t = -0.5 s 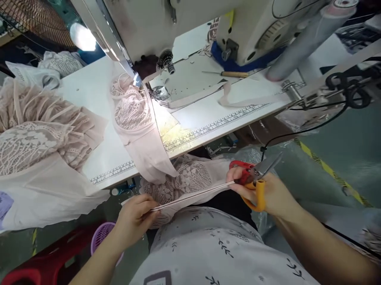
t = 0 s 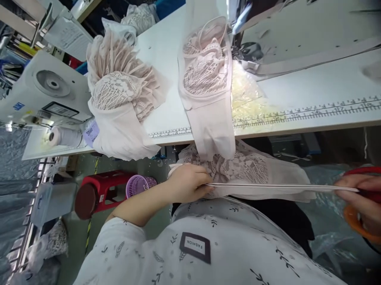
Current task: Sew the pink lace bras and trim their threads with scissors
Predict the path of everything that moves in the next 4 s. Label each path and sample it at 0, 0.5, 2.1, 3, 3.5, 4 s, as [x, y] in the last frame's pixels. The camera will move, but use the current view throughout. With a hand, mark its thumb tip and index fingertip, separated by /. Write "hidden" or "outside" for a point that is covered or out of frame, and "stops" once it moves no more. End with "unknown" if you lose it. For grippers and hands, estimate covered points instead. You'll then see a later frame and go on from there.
red and yellow handled scissors: [294, 194] [233, 194] hidden hidden hidden [276, 183]
pink lace bra: [244, 192] [216, 195] [201, 194] [208, 195] [213, 202] [220, 195]
left hand: [213, 187]/[211, 186] [218, 191]/[215, 189] [185, 182]/[182, 171] [188, 176]/[187, 178] [191, 177]/[185, 172] [193, 177]/[191, 171]

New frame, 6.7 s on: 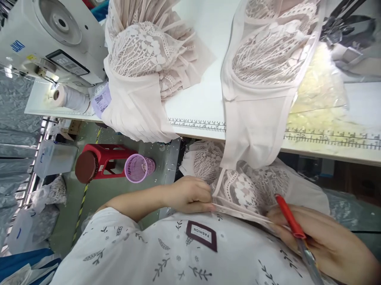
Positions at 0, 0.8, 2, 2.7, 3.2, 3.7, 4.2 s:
red and yellow handled scissors: [299, 240] [308, 245] hidden [294, 239] [277, 225] [285, 241] hidden
pink lace bra: [241, 202] [248, 219] [246, 220] [235, 216] [235, 202] [233, 208] [229, 213]
left hand: [216, 213]/[194, 208] [223, 221]/[223, 223] [220, 215]/[213, 210] [214, 221]/[197, 210] [216, 207]/[215, 211] [211, 210]/[209, 208] [207, 210]/[198, 208]

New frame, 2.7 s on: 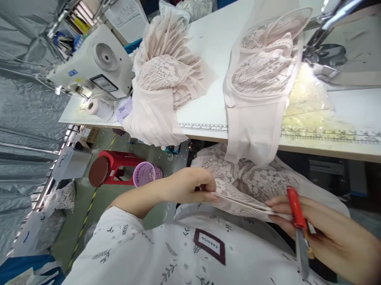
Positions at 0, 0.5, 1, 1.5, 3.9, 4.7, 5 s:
red and yellow handled scissors: [299, 227] [282, 215] [288, 225] hidden hidden [349, 208] [344, 204]
pink lace bra: [239, 203] [240, 191] [237, 194] [233, 197] [235, 181] [228, 174] [258, 177]
left hand: [219, 202]/[204, 194] [221, 191]/[220, 195] [216, 194]/[214, 193] [213, 195]/[205, 195] [196, 149]/[188, 150] [190, 146]/[186, 148] [230, 161]/[231, 158]
right hand: [278, 215]/[269, 212] [284, 209]/[272, 207] [273, 210]/[277, 218] unknown

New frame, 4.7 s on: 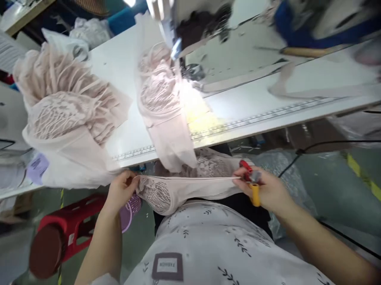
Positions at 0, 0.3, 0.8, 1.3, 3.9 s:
red and yellow handled scissors: [252, 180] [249, 180] [255, 182] [267, 190] [273, 210]
pink lace bra: [179, 192] [196, 186] [192, 182] [226, 189] [218, 193]
left hand: [138, 177]/[136, 180] [170, 184]/[172, 178] [236, 181]/[230, 184] [240, 184]/[230, 187] [220, 172]/[210, 173]
right hand: [234, 178]/[235, 178] [233, 177]/[239, 176] [236, 180]/[241, 180] [247, 194]/[256, 184] [251, 201]/[262, 205]

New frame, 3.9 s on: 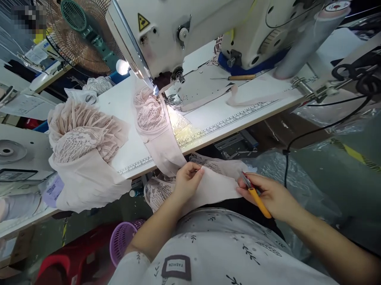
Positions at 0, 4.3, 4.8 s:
red and yellow handled scissors: [254, 194] hidden [195, 167]
pink lace bra: [154, 120] [185, 197] [156, 191]
left hand: [205, 169]/[200, 173] [160, 191]/[162, 176] [125, 200]/[138, 183]

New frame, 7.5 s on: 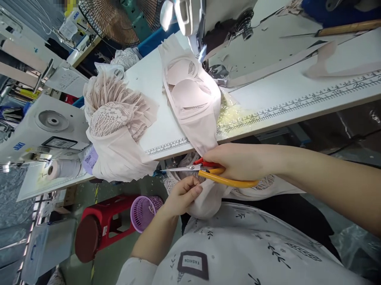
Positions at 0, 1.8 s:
red and yellow handled scissors: [208, 170] [241, 165]
right hand: [216, 176]/[223, 173] [236, 188]/[232, 170]

